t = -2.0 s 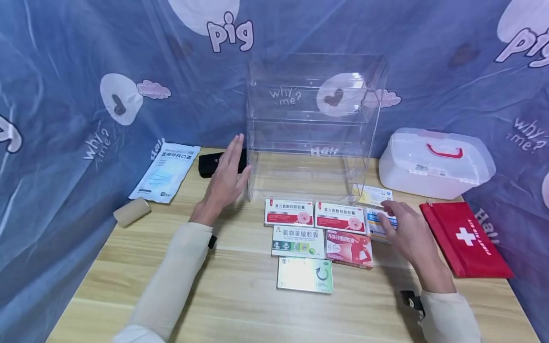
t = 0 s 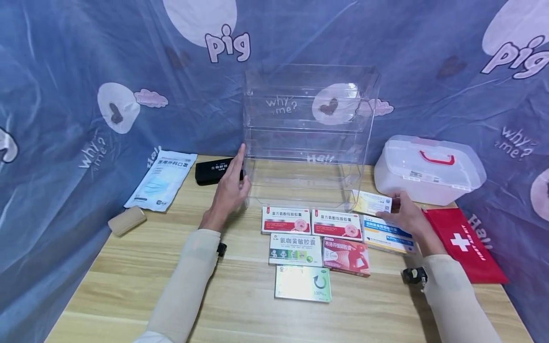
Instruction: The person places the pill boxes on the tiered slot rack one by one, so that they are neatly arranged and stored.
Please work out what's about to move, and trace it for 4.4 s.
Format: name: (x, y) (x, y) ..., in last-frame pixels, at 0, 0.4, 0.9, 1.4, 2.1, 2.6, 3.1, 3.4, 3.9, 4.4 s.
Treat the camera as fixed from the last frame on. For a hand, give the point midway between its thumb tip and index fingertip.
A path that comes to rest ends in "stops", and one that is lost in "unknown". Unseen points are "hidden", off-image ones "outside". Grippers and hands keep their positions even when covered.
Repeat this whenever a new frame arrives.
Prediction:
yellow and white pill box: (371, 203) (374, 205) (384, 192) (397, 158) (367, 98) (345, 62) (319, 70) (310, 79) (284, 80) (270, 81)
right hand: (391, 206) (396, 205) (411, 191) (430, 162) (399, 100) (377, 59) (346, 61) (338, 69) (313, 73) (300, 77)

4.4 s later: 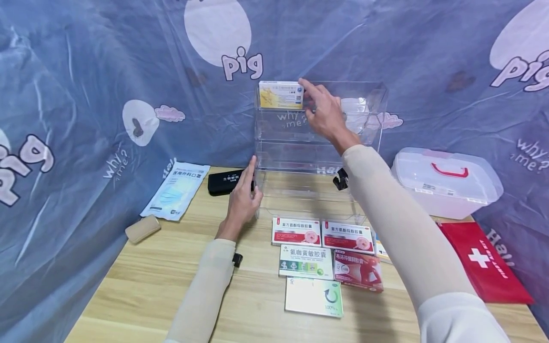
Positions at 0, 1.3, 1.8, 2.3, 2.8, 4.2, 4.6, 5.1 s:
blue and white pill box: (381, 249) (381, 249) (381, 249) (381, 249) (401, 254) (403, 256) (400, 255) (408, 231)
right hand: (309, 91) (353, 140) (383, 202) (404, 237) (422, 250) (431, 251) (434, 249) (444, 227)

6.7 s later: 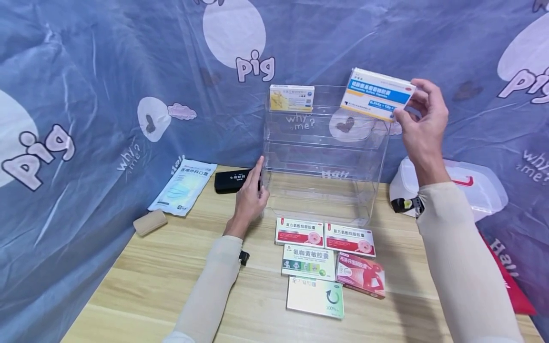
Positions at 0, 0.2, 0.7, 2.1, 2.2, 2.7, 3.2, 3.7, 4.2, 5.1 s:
blue and white pill box: (377, 94) (374, 84) (354, 88) (344, 97) stops
right hand: (413, 93) (410, 80) (386, 77) (376, 86) (377, 85) (376, 85) (384, 86) (406, 100) (406, 147) (377, 240)

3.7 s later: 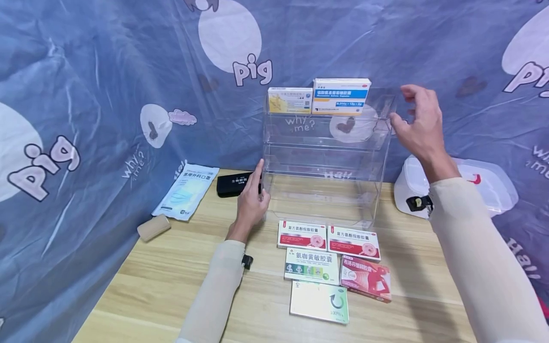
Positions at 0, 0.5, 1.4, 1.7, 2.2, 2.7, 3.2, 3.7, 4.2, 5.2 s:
red and white pill box: (353, 242) (353, 242) (353, 242) (353, 242) (354, 242) (355, 242) (355, 238) (355, 234) (357, 204) (347, 111)
right hand: (406, 98) (407, 146) (380, 242) (379, 247) (379, 250) (381, 247) (383, 240) (385, 231) (391, 205) (378, 110)

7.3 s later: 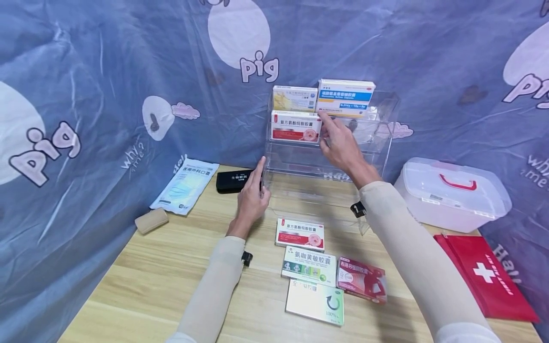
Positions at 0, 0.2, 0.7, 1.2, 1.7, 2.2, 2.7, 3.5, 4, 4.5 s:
right hand: (327, 122) (327, 122) (340, 131) (351, 167) (338, 219) (327, 234) (322, 241) stops

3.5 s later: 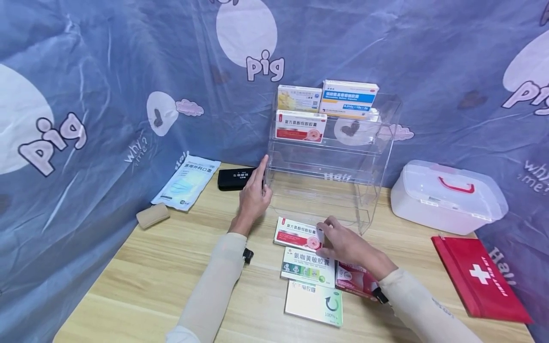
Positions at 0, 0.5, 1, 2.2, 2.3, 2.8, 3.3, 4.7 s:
red and white pill box: (299, 234) (298, 236) (296, 239) (336, 162) (345, 148) (364, 115) (362, 115) (348, 132)
right hand: (322, 240) (323, 243) (322, 239) (371, 164) (381, 151) (404, 114) (400, 109) (383, 125)

